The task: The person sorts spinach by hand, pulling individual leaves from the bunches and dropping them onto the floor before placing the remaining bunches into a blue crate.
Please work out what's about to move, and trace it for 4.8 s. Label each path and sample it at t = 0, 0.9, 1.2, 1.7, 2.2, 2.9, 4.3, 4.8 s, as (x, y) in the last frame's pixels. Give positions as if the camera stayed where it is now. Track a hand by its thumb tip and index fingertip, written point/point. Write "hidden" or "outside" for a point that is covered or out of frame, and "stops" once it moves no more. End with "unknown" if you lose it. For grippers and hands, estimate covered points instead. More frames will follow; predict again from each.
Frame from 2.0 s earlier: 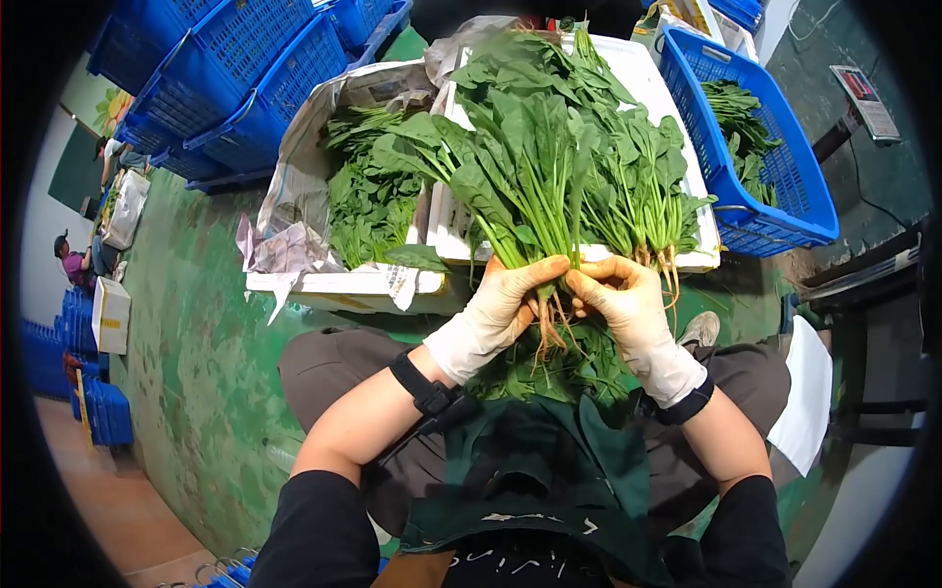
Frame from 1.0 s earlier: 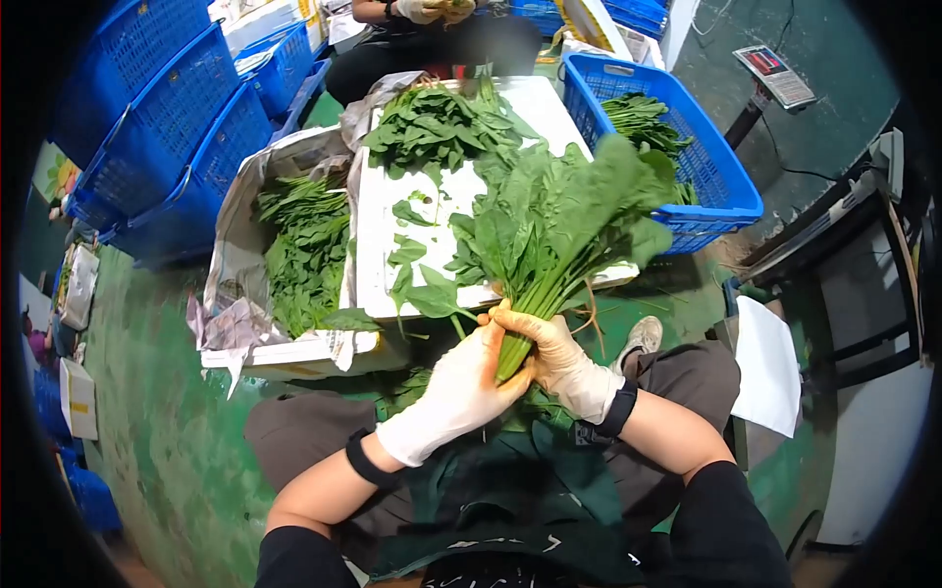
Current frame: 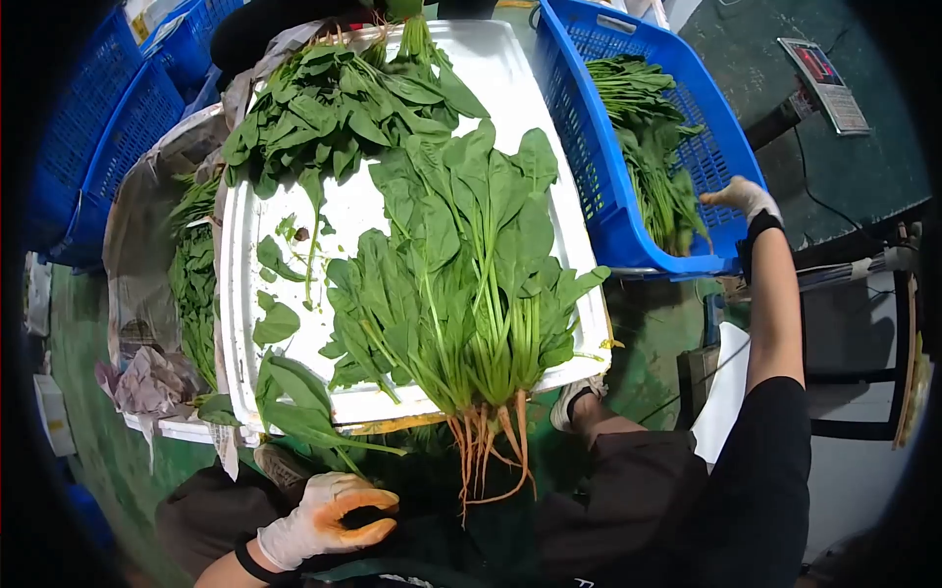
spinach bunch with long roots: hidden (415, 368) (254, 466) (211, 427) (310, 447) (234, 431) (261, 407) (263, 421)
left hand: (392, 522)/(390, 504) (378, 581)/(384, 558) (313, 573)/(338, 516) (263, 469)/(285, 445) (355, 525)/(348, 481) (298, 472)/(305, 454) (291, 463)/(347, 436) (302, 476)/(352, 435)
right hand: (706, 200)/(729, 187) (435, 420)/(470, 403) (352, 568)/(367, 519) (354, 551)/(363, 536) (374, 554)/(385, 514) (392, 551)/(393, 516) (361, 509)/(373, 473) (355, 511)/(366, 484)

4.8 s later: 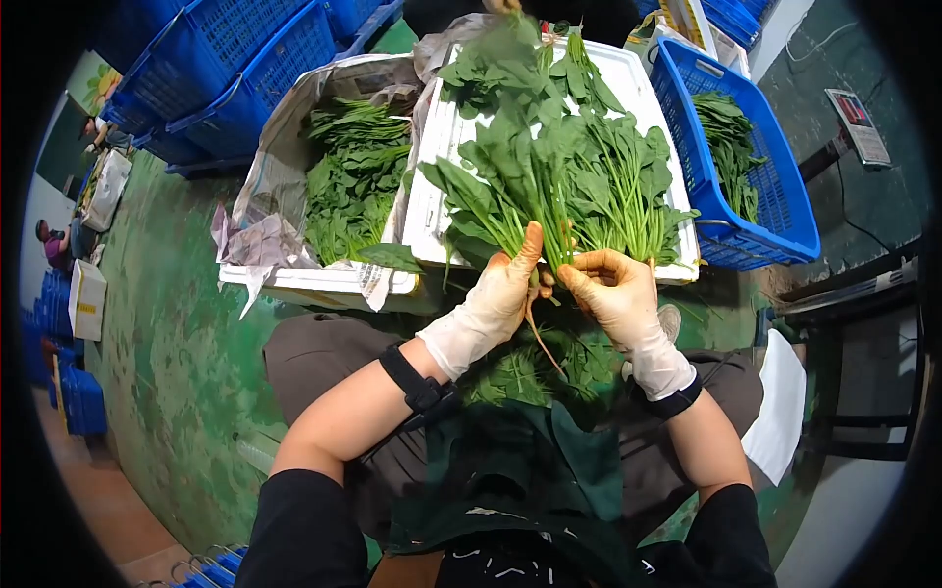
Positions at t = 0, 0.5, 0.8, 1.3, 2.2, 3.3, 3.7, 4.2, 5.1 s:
spinach bunch with long roots: (515, 198) (492, 198) (486, 199) (508, 205) (530, 196) (524, 193) (473, 184) (542, 190) (525, 197)
broad spinach leaf: hidden hidden hidden hidden (630, 82) (674, 233) (649, 328) hidden hidden
left hand: (540, 233)/(562, 235) (526, 223)/(533, 239) (529, 237)/(540, 234) (560, 253)/(568, 252) (553, 245)/(559, 240) (542, 250)/(547, 240) (497, 211)/(524, 219) (547, 250)/(564, 240) (537, 263)/(559, 253)
right hand: (564, 274)/(567, 268) (621, 241)/(646, 233) (635, 255)/(655, 237) (654, 221)/(657, 217) (577, 316)/(580, 290) (605, 241)/(593, 239) (536, 353)/(532, 350) (563, 289)/(563, 283) (571, 273)/(577, 285)

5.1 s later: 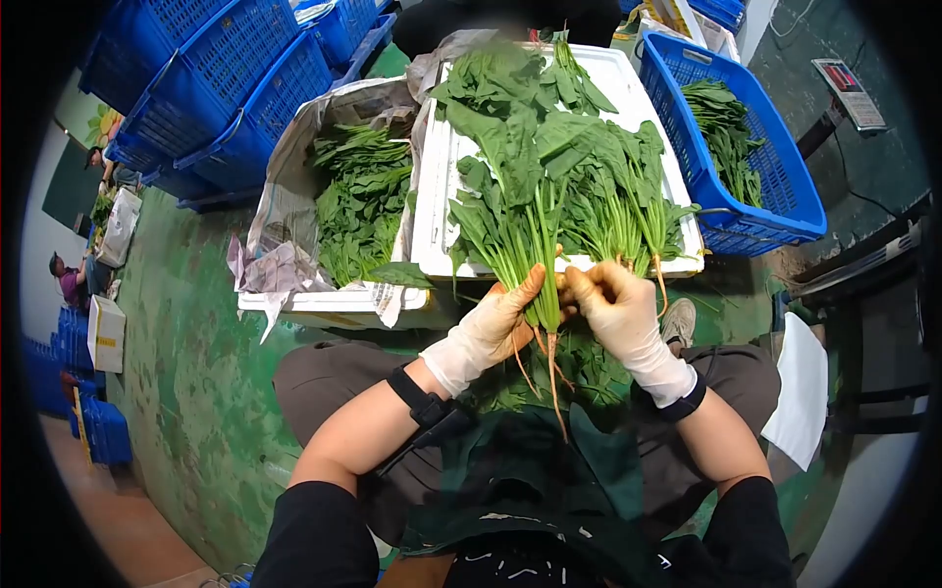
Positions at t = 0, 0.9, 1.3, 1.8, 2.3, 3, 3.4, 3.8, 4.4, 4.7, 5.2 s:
spinach bunch with long roots: (518, 206) (474, 205) (396, 174) (426, 193) (426, 200) (514, 199) (515, 212) (498, 200) (496, 191) (506, 195) (498, 220)
long-stemmed spinach leaf: hidden (678, 242) (619, 255) hidden hidden hidden hidden hidden hidden hidden hidden
dark spinach leaf: hidden hidden hidden hidden hidden hidden (559, 147) (639, 246) (591, 219) (580, 239) (580, 239)
left hand: (535, 268)/(558, 257) (487, 232)/(515, 214) (427, 208)/(458, 187) (485, 229)/(497, 224) (495, 239)/(500, 260) (534, 269)/(548, 270) (552, 279)/(552, 285) (520, 256)/(547, 250) (533, 262)/(558, 258) (541, 264)/(560, 256) (531, 267)/(528, 273)
right hand: (567, 275)/(576, 286) (638, 249)/(629, 251) (579, 346)/(581, 335) (653, 251)/(667, 231) (698, 200)/(691, 185) (570, 300)/(573, 272) (564, 304)/(570, 296) (581, 297)/(575, 298) (588, 286)/(576, 290) (564, 305)/(563, 297) (554, 312)/(568, 296)

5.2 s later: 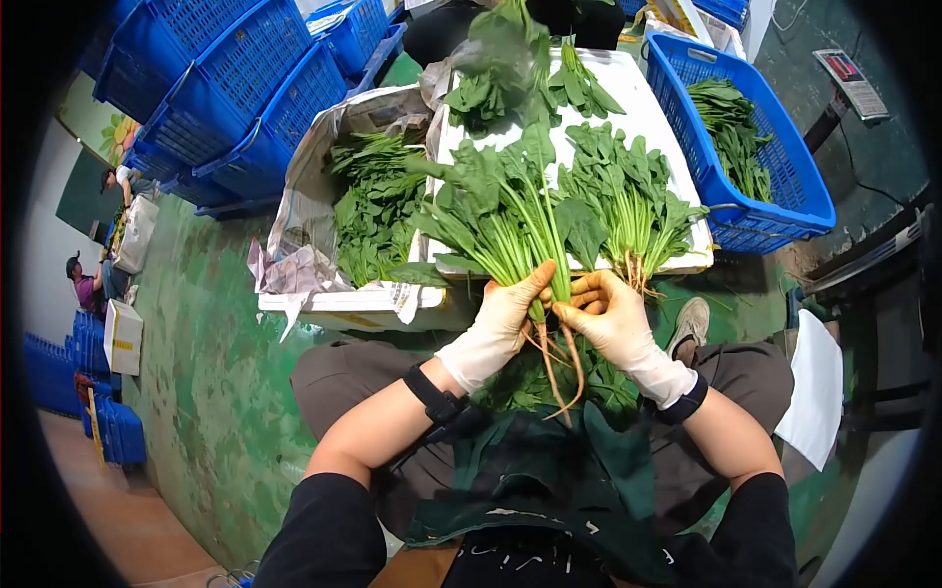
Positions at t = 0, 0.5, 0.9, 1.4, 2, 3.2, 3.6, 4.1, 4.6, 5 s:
spinach bunch with long roots: (508, 218) (519, 189) (506, 212) (510, 204) (482, 198) (554, 221) (520, 216) (433, 185) (635, 202) (626, 207)
thin spinach leaf: hidden hidden hidden hidden hidden (602, 194) (601, 264) (656, 232) hidden hidden
left hand: (540, 262)/(539, 268) (543, 255)/(549, 255) (541, 263)/(552, 256) (560, 273)/(556, 259) (500, 232)/(529, 227) (584, 306)/(590, 281) (560, 277)/(565, 254) (495, 218)/(502, 214) (566, 300)/(566, 253) (580, 337)/(578, 267)
right hand: (564, 305)/(577, 290) (564, 303)/(567, 293) (561, 307)/(572, 289) (572, 301)/(582, 283) (618, 265)/(612, 268) (594, 256)/(599, 253) (615, 235)/(602, 242) (615, 319)/(611, 305) (543, 287)/(557, 246) (593, 248)/(570, 239)

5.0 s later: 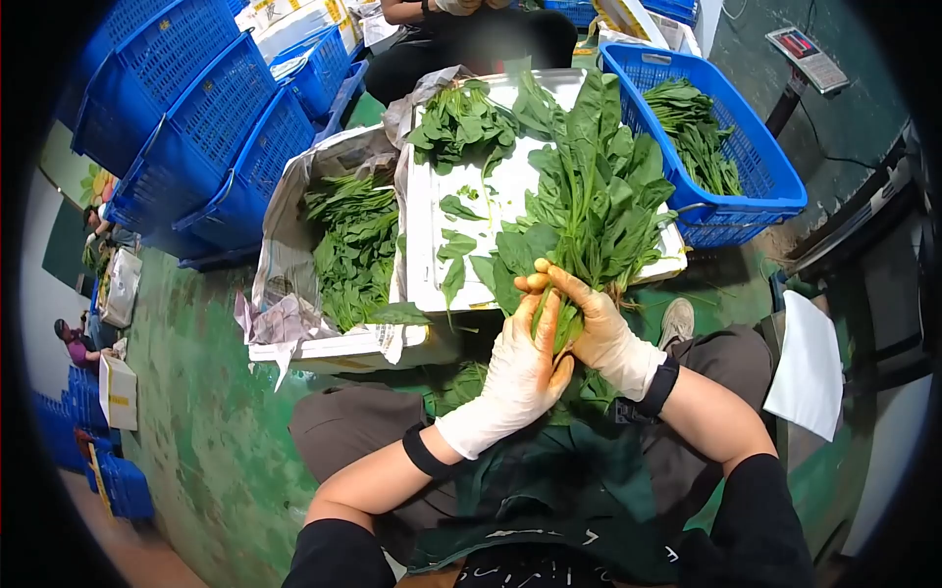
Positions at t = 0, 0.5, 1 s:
spinach bunch with long roots: (589, 228) (734, 150) (784, 37)
left hand: (561, 358)/(549, 292) (547, 373)/(550, 324) (558, 367)/(565, 339)
right hand: (561, 272)/(539, 266) (710, 187)/(701, 199) (762, 65)/(765, 72)

